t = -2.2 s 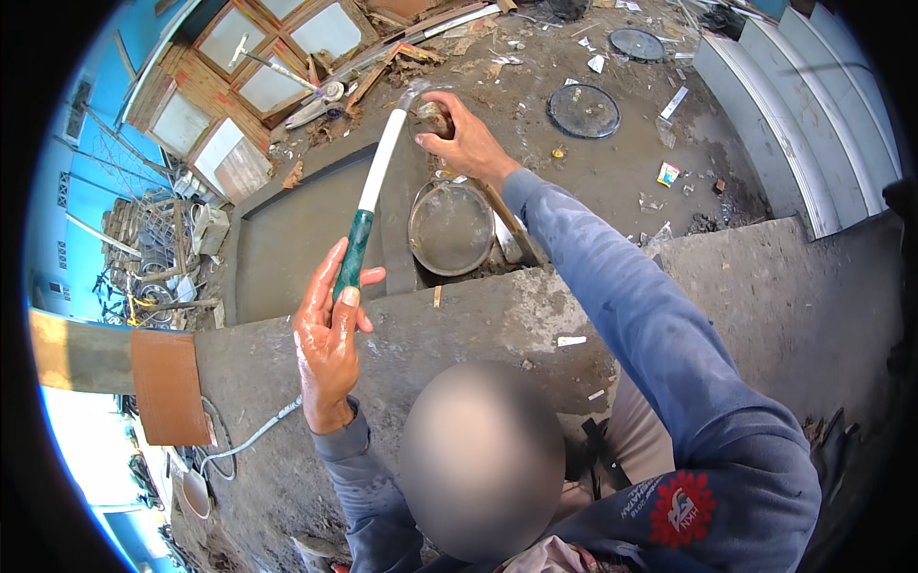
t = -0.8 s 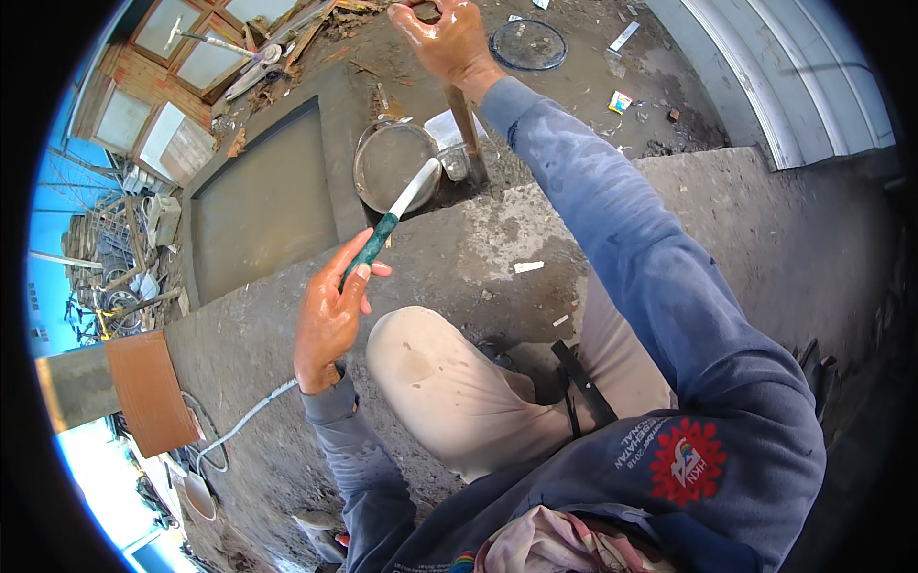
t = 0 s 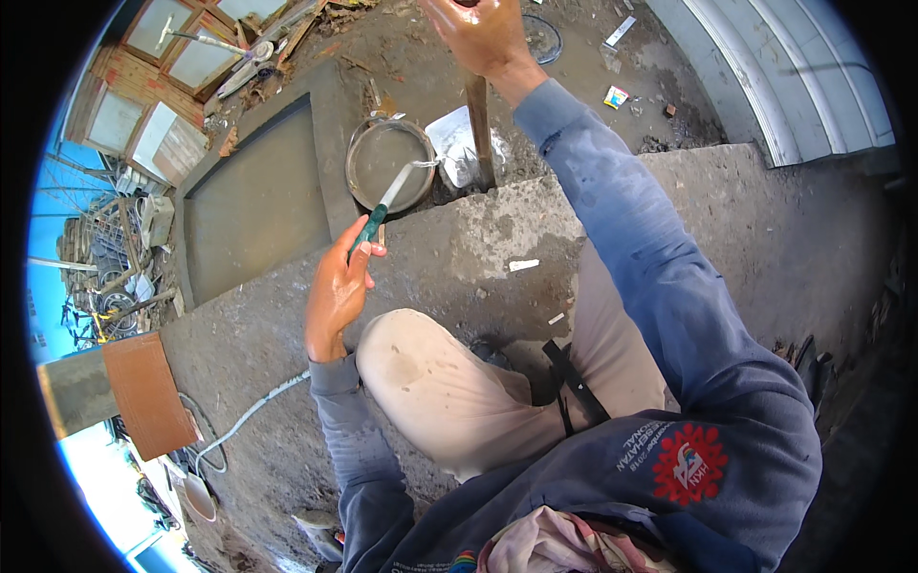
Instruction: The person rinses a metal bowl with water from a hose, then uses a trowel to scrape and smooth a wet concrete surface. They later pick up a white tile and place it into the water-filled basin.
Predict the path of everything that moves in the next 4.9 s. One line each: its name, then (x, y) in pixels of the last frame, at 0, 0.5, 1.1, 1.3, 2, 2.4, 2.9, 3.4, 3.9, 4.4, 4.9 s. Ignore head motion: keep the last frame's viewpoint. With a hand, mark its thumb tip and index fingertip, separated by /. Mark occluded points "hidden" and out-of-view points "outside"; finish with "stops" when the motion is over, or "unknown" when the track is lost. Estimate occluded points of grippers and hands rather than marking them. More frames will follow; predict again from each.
green hose with white nozzle: (373, 223) (384, 212) (399, 203) (406, 201) (279, 238) (316, 235) (335, 217) stops
hoe with wooden handle: (478, 122) (495, 98) (477, 137) (472, 158) (425, 131) (446, 112) (456, 72) (239, 101) stops
muddy orange bucket with wire handle: (390, 165) (390, 165) (390, 165) (390, 165) (390, 165) (390, 165) (390, 165) (390, 165) (390, 165) (385, 166) (361, 150)
left hand: (370, 241)/(368, 221) (374, 229)/(377, 212) (389, 216)/(395, 200) (391, 217)/(400, 200) (285, 230)/(267, 236) (304, 219)/(289, 226) (384, 215)/(364, 202) (424, 420)/(425, 418) (517, 528)/(537, 525) (540, 509)/(572, 507) (393, 358)/(416, 363)
right hand: outside outside outside outside outside outside outside (548, 183)/(560, 188) (423, 150)/(425, 126) (392, 156)/(403, 151) (346, 146)/(369, 144)

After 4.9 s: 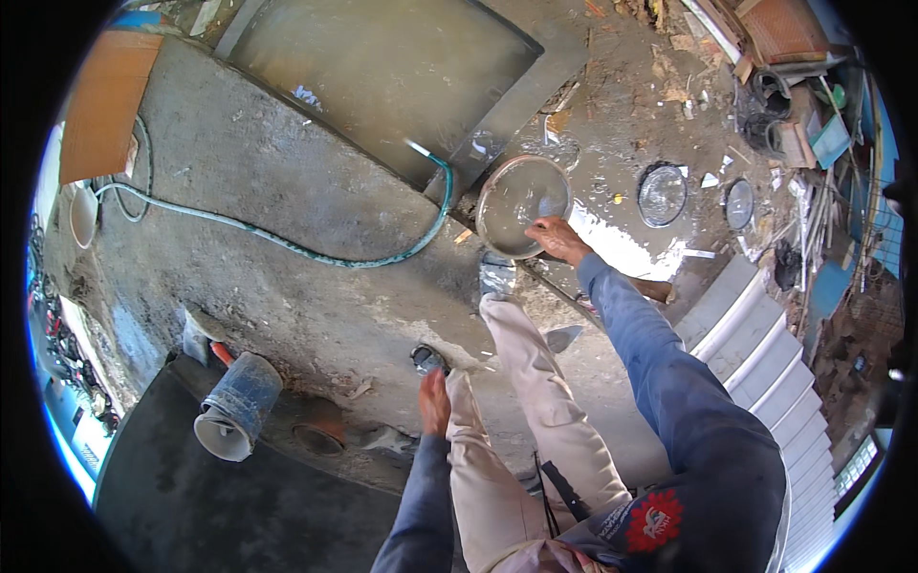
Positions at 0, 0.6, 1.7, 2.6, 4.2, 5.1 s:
muddy orange bucket with wire handle: (524, 206) (500, 196) (496, 200) (488, 197) (514, 186) (610, 187)
left hand: (441, 375)/(440, 371) (487, 251)/(499, 250) (497, 252)/(515, 252) (491, 247)/(511, 249) (464, 296)/(461, 288) (434, 353)/(437, 349)
right hand: (528, 231)/(534, 229) (517, 241)/(526, 236) (510, 238)/(516, 228) (506, 230)/(511, 224) (589, 179)/(577, 183) (624, 187)/(624, 173)

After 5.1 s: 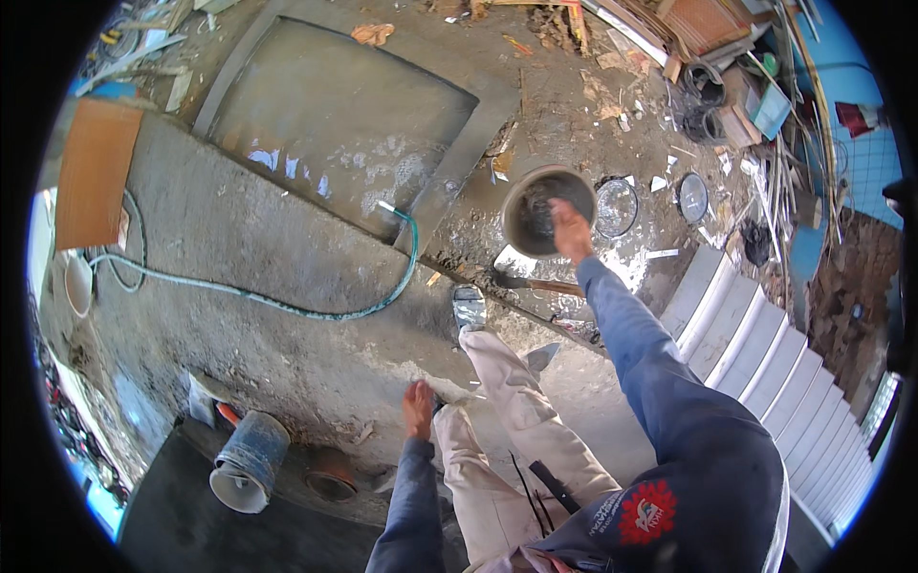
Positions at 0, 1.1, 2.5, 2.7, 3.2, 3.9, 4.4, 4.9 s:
muddy orange bucket with wire handle: (548, 212) (469, 244) (373, 156) (392, 164) (430, 193) (420, 264) (383, 420) (398, 501)
left hand: (421, 382)/(424, 379) (559, 257)/(540, 257) (392, 179)/(387, 176) (374, 191)/(368, 190) (459, 217)/(457, 205) (337, 307)/(366, 305) (358, 459)/(369, 461) (418, 525)/(418, 512)
right hand: (557, 209)/(557, 198) (557, 235)/(549, 231) (427, 173)/(420, 175) (419, 185)/(416, 186) (509, 198)/(502, 195) (529, 254)/(539, 236) (416, 395)/(430, 380) (333, 464)/(337, 452)

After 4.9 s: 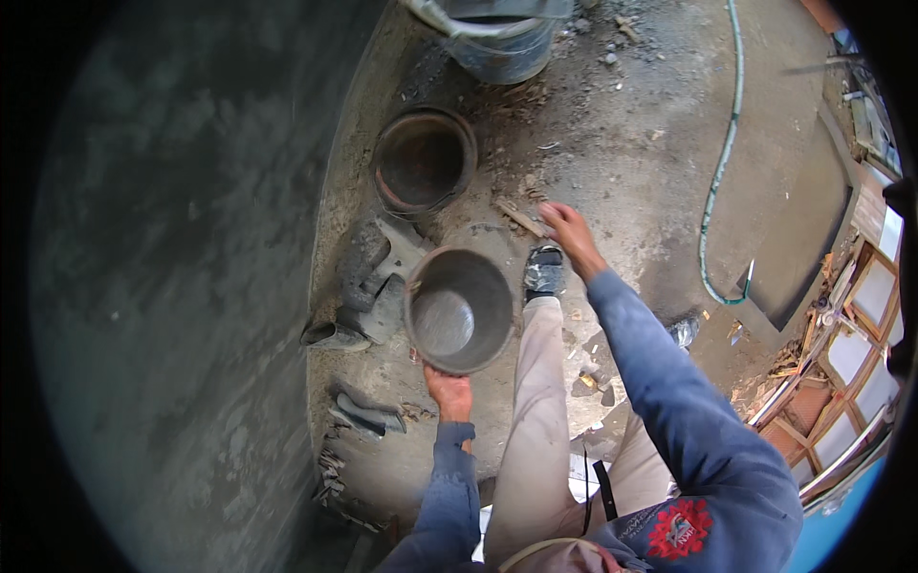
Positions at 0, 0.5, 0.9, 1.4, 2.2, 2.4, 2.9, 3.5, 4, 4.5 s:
muddy orange bucket with wire handle: (459, 311) (396, 281) (427, 164) (438, 167) (420, 171) stops
nested stack of dirty orange buckets: (425, 160) (490, 163) (516, 195) (383, 194) (406, 182) stops
trowel with wooden handle: (597, 388) (597, 388) (597, 388) (597, 388) (597, 388) (597, 388) (603, 394) (750, 296) (749, 251) (785, 261)
left hand: (424, 357)/(437, 342) (373, 338)/(388, 322) (393, 232)/(411, 217) (397, 232)/(413, 224) (502, 239)/(497, 243) (592, 242)/(578, 241) (640, 288)/(626, 284) (744, 280)/(740, 274) (719, 241)/(722, 236) (703, 251)/(704, 242)
right hand: (547, 205)/(549, 204) (537, 187)/(539, 195) (573, 248)/(580, 255) (442, 225)/(445, 201) (654, 370)/(653, 366) (600, 394)/(597, 392) (587, 382)/(579, 381) (744, 294)/(741, 300) (751, 253)/(752, 253) (771, 277)/(776, 279)

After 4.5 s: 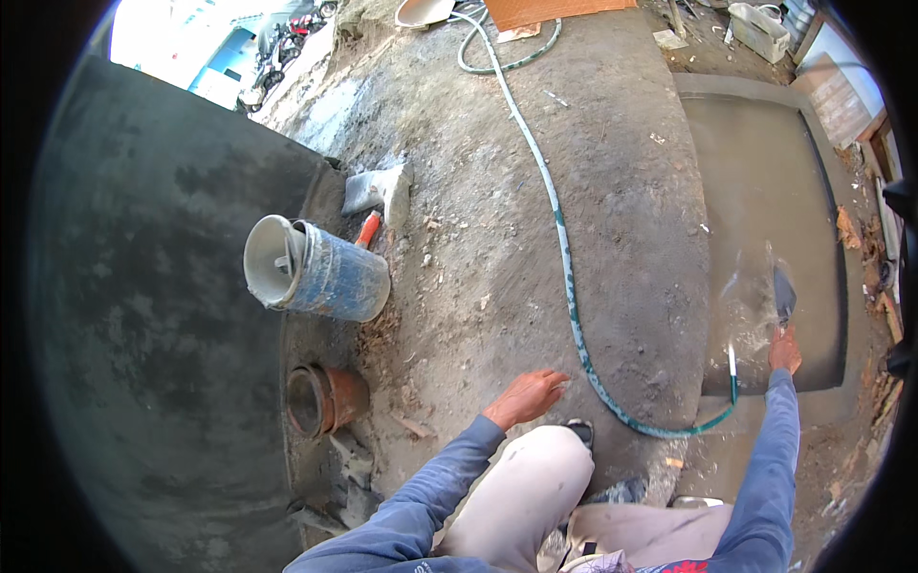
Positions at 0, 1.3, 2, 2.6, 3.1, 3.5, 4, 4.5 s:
trowel with wooden handle: (783, 298) (289, 417) (283, 414) hidden hidden hidden hidden hidden
white tiles with terracotta backs: (559, 10) (559, 10) (559, 10) (559, 10) (559, 10) (559, 10) (559, 10) outside
left hand: (560, 393)/(565, 381) outside (281, 502)/(294, 502) (261, 285)/(278, 292) (318, 84)/(319, 97) outside outside outside
right hand: (778, 336)/(790, 330) (312, 432)/(319, 440) outside (611, 520)/(608, 511) (591, 239)/(561, 264) (674, 107)/(674, 120) outside outside

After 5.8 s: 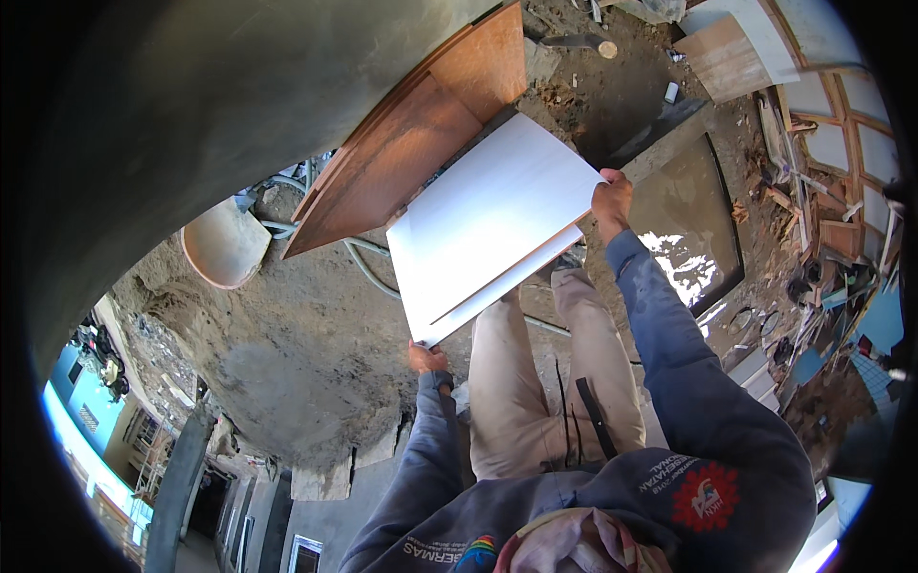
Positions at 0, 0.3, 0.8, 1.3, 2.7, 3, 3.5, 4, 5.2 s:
white tiles with terracotta backs: (491, 226) (492, 227) (487, 223) (467, 247) (470, 245) (461, 243) (538, 285) (655, 245) (644, 210)
left hand: (411, 340)/(413, 332) (402, 324)/(403, 324) (419, 284)/(428, 300) (396, 324)/(403, 338) (400, 307)/(408, 324) (389, 308)/(398, 320) (450, 316)/(441, 325) (651, 209)/(630, 213) (638, 185)/(624, 183)
right hand: (602, 184)/(603, 172) (604, 180)/(603, 179) (581, 168)/(592, 182) (551, 216)/(562, 221) (544, 206)/(551, 206) (535, 210)/(538, 216) (642, 304)/(634, 304) (699, 309)/(685, 315) (675, 265)/(668, 266)

